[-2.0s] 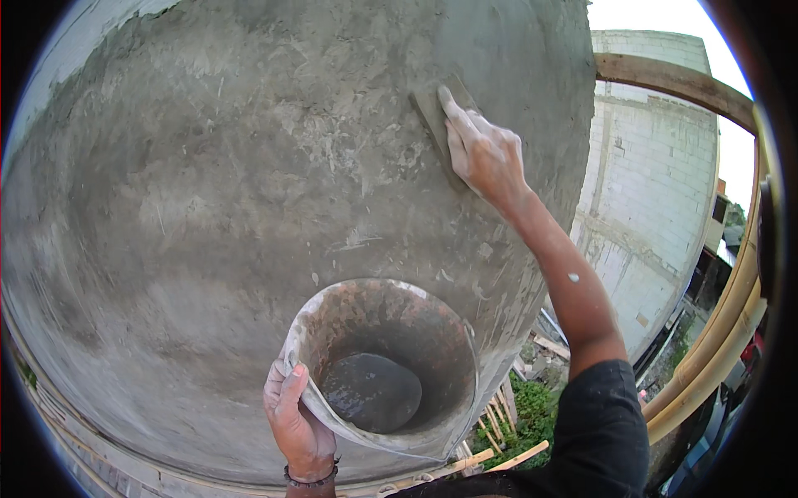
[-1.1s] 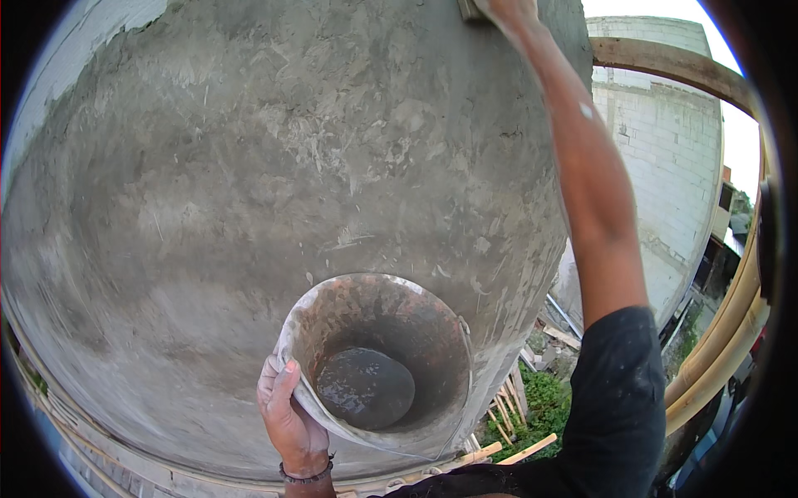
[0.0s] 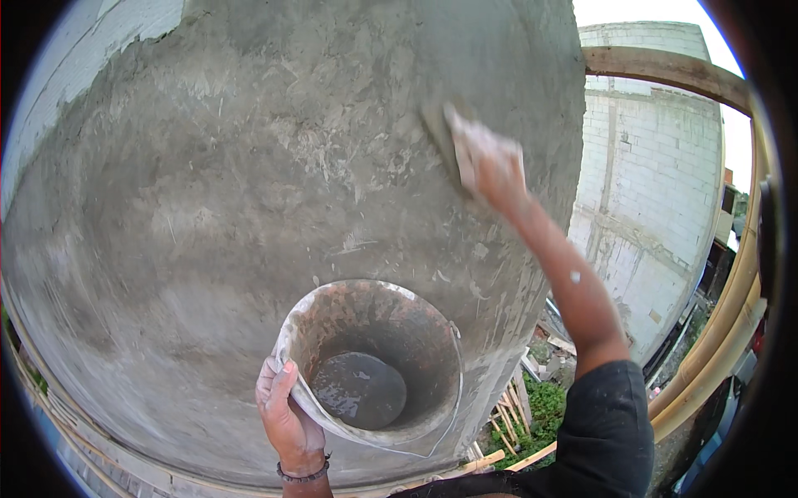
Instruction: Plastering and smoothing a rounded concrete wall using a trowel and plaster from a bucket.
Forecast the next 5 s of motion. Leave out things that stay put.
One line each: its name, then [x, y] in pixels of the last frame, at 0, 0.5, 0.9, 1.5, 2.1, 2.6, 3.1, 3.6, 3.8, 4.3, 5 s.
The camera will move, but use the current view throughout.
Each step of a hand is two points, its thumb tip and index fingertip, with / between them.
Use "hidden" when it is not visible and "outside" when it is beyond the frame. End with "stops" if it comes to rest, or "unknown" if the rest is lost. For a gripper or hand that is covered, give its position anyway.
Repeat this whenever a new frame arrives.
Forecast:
plaster-stained bucket: [369, 364] [374, 362] [371, 365] [390, 374] [379, 386] [413, 423] [344, 434] [326, 444] [331, 440] [334, 442] [333, 432]
rectangular plastering trowel: [451, 146] [457, 26] [466, 145] [489, 62] [500, 263] [458, 411] [365, 455] [491, 182] [540, 21] [516, 17] [557, 150]
left hand: [287, 364]/[291, 357] [293, 366]/[298, 354] [293, 366]/[295, 353] [310, 370]/[311, 369] [311, 376]/[315, 373] [371, 416]/[364, 417] [308, 435]/[303, 427] [278, 444]/[278, 447] [285, 438]/[286, 440] [290, 441]/[286, 436] [286, 433]/[285, 424]
right hand: [460, 139]/[450, 108] outside [476, 130]/[472, 103] [501, 38]/[493, 19] [506, 251]/[501, 235] [453, 397]/[446, 388] [363, 443]/[354, 436] [508, 180]/[494, 154] outside outside [561, 133]/[556, 119]

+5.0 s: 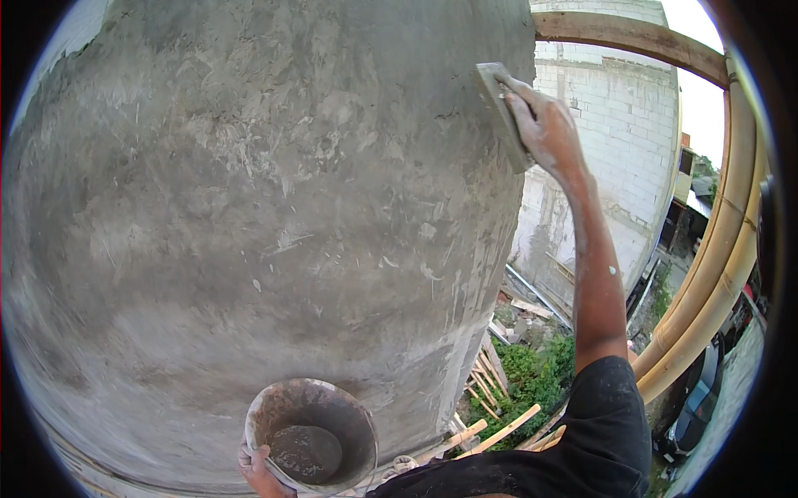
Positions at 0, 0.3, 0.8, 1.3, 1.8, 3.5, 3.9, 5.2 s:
plaster-stained bucket: [311, 436] [315, 438] [319, 434] [320, 430] [337, 424] [365, 403] [365, 411] [388, 371]
rectangular plastering trowel: [506, 117] [469, 147] [483, 90] [454, 128] [395, 176] [374, 405] [390, 437] [414, 185]
left hand: [265, 445]/[262, 436] [266, 449]/[267, 445] [268, 447]/[271, 439] [261, 444]/[267, 436] [279, 434]/[282, 425] [329, 409]/[319, 420] [323, 409]/[317, 404] [316, 378]/[317, 357]
right hand: [511, 99]/[504, 84] [478, 135]/[476, 105] [497, 83]/[494, 59] [462, 119]/[458, 92] [413, 162]/[400, 145] [368, 396]/[364, 392] [382, 434]/[381, 436] [422, 182]/[422, 151]

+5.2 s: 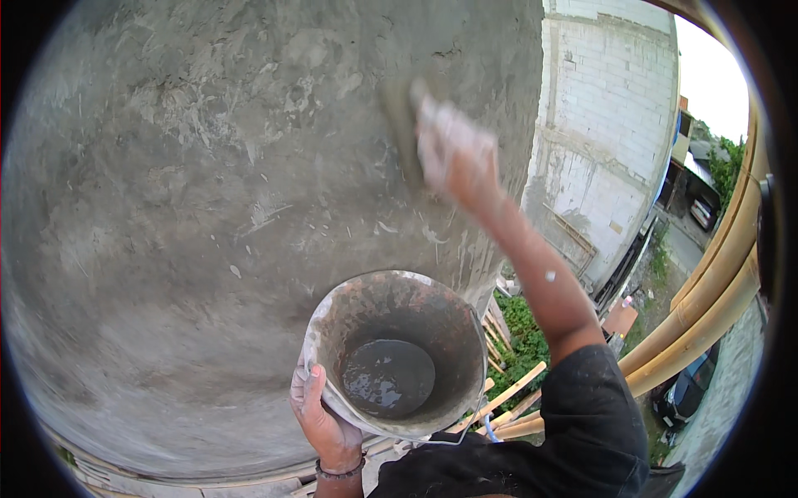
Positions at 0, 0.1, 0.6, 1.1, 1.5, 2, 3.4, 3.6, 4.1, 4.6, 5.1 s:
rectangular plastering trowel: [411, 134] [415, 138] [372, 134] [355, 165] [447, 129] [468, 115] [429, 186] [492, 100] [477, 170] outside outside
right hand: [421, 130]/[418, 94] [424, 136]/[417, 101] [388, 134]/[373, 99] [378, 156]/[360, 130] [458, 120]/[459, 87] [478, 104]/[485, 72] [440, 187]/[435, 157] [506, 82]/[512, 55] [487, 167]/[487, 135] outside outside

